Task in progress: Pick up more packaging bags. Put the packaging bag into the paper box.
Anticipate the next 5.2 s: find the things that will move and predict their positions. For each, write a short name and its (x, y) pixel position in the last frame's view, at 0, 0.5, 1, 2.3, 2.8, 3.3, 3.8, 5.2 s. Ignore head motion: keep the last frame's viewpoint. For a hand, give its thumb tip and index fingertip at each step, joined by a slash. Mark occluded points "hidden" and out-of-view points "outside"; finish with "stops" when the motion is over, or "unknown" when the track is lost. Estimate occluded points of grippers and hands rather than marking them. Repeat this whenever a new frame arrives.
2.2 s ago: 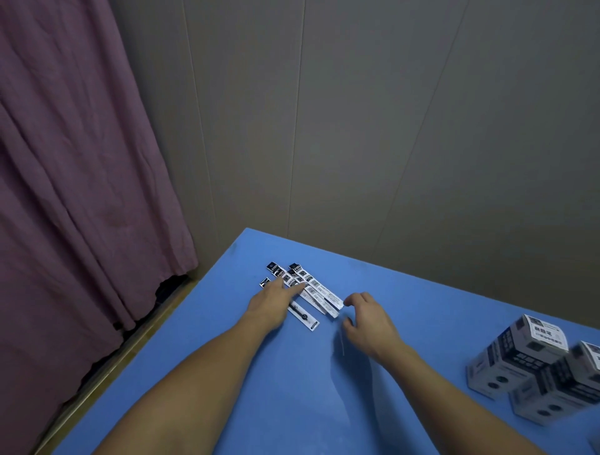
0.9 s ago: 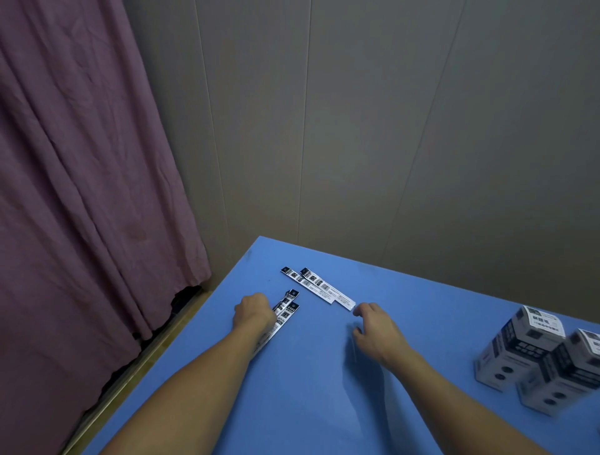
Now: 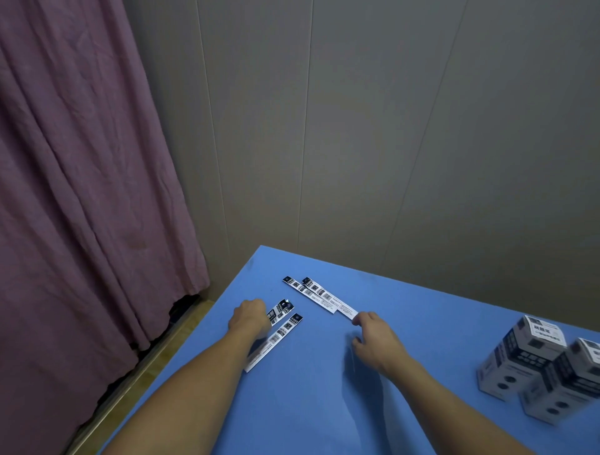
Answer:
black and white packaging bags: (274, 315) (306, 296) (429, 338) outside outside outside outside outside
left hand: (256, 321)/(258, 320) (296, 303)/(298, 306) (411, 344)/(418, 345) outside outside outside outside outside
right hand: (358, 335)/(354, 321) (379, 345)/(381, 329) (523, 442)/(537, 439) outside outside outside outside outside

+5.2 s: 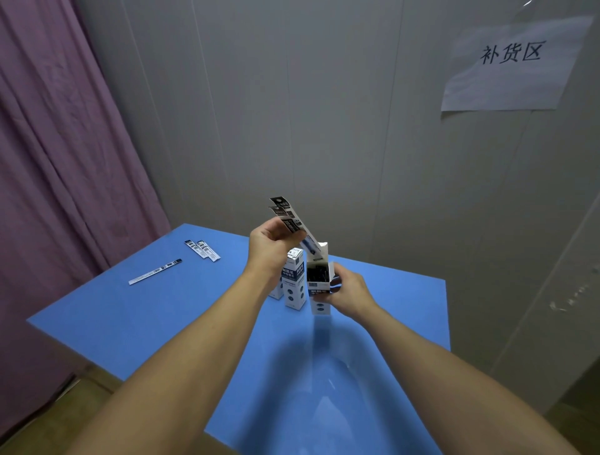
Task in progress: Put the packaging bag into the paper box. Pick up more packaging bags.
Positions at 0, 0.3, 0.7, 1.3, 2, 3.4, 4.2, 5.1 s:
black and white packaging bags: (296, 226) (309, 252) (318, 256) (319, 273) hidden hidden hidden hidden
black and white packaging bags: (155, 272) (155, 272) (155, 272) (155, 272) (155, 272) (155, 272) (155, 272) (149, 261)
open paper box: (320, 285) (316, 282) (318, 284) (323, 297) (325, 299) (337, 299) stops
left hand: (304, 238)/(301, 226) (315, 259)/(313, 254) (315, 256)/(317, 245) (311, 265)/(315, 263) (316, 266)/(316, 267) (190, 332)/(188, 317) (74, 341)/(75, 327) (140, 275)/(142, 271)
right hand: (316, 298)/(320, 278) (313, 296)/(317, 277) (315, 296)/(320, 278) (320, 307)/(324, 287) (321, 308)/(325, 286) (289, 327)/(294, 327) (175, 314)/(182, 305) (209, 255)/(219, 249)

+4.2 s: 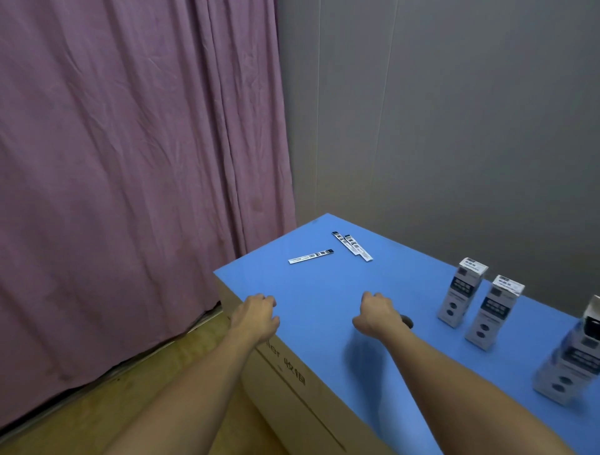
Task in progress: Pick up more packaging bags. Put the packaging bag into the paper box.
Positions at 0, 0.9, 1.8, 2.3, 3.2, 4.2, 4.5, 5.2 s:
black and white packaging bags: (310, 256) (314, 254) (332, 258) (332, 261) (325, 237) (416, 307) (480, 347) (558, 383)
left hand: (276, 312)/(272, 298) (303, 258)/(302, 254) (349, 239)/(333, 242) (332, 246)/(329, 246) (322, 242)/(323, 236) (393, 316)/(399, 309) (459, 360)/(460, 350) (548, 404)/(547, 396)
right hand: (362, 314)/(366, 307) (371, 256)/(380, 251) (384, 247)/(394, 240) (379, 244)/(385, 238) (367, 260)/(373, 254) (467, 381)/(485, 367) outside/(591, 453) outside

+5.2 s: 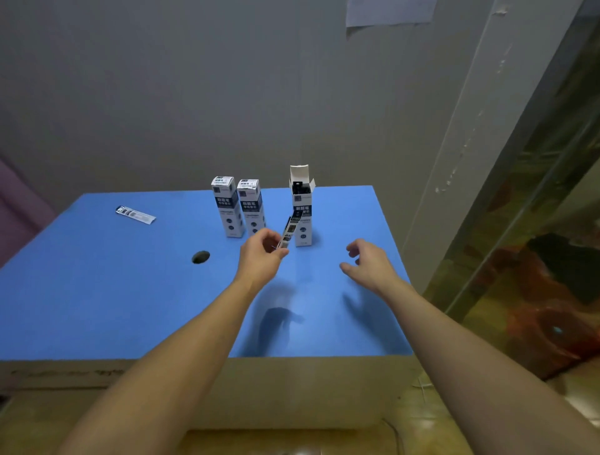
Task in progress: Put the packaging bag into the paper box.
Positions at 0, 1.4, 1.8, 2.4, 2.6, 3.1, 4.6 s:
black and white packaging bags: (288, 234) (274, 150) (272, 150) (268, 148) (285, 153) (296, 164) (289, 171)
open paper box: (302, 214) (300, 192) (296, 192) stops
left hand: (284, 251)/(280, 246) (283, 166)/(276, 157) unknown
right hand: (343, 265)/(349, 250) (291, 203)/(296, 187) (290, 203)/(291, 183) stops

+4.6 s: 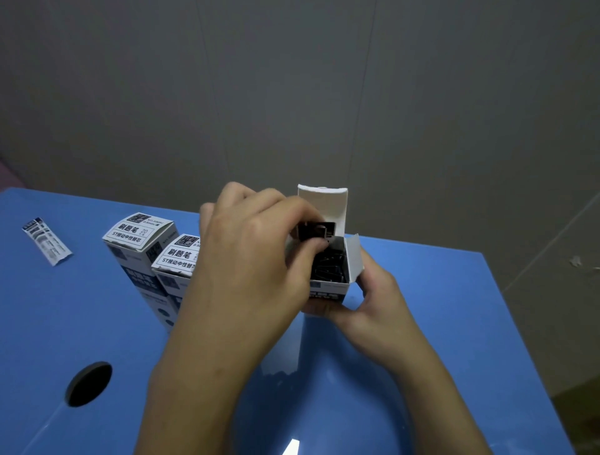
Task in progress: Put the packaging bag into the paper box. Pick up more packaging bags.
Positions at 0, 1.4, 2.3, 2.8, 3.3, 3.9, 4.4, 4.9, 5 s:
black and white packaging bags: (317, 232) (318, 257) hidden hidden hidden hidden hidden hidden hidden
open paper box: (328, 280) (333, 281) (333, 284) (335, 281) (335, 277) (327, 264) stops
left hand: (321, 236)/(321, 230) (313, 259)/(319, 261) (311, 256)/(320, 260) (316, 243)/(321, 243) (311, 232)/(308, 234) (306, 185)/(301, 167) (102, 171)/(109, 156) outside outside
right hand: (306, 301)/(311, 255) (310, 299)/(305, 260) (307, 306)/(311, 267) (310, 303)/(312, 261) (310, 298)/(318, 261) (317, 306)/(322, 270) (395, 376)/(386, 359) outside/(267, 441) outside

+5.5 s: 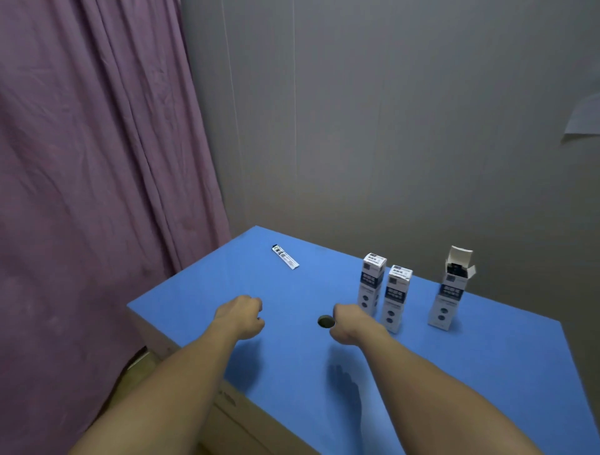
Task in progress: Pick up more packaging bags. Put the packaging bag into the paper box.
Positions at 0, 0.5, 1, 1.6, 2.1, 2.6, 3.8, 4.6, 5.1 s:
black and white packaging bags: (285, 256) (285, 256) (285, 256) (287, 259) (286, 251) (280, 262) (272, 255) (345, 317) (447, 357)
left hand: (257, 315)/(258, 305) (242, 294)/(244, 288) (249, 264)/(248, 265) (288, 250)/(280, 255) (280, 253)/(280, 254) (272, 261)/(271, 256) (268, 262)/(265, 258) (334, 331)/(329, 323) (446, 372)/(432, 373)
right hand: (338, 325)/(338, 321) (315, 302)/(316, 302) (307, 272)/(308, 272) (322, 263)/(325, 262) (324, 265)/(324, 264) (320, 266)/(318, 264) (313, 284)/(316, 284) (400, 391)/(409, 381) outside/(559, 443)

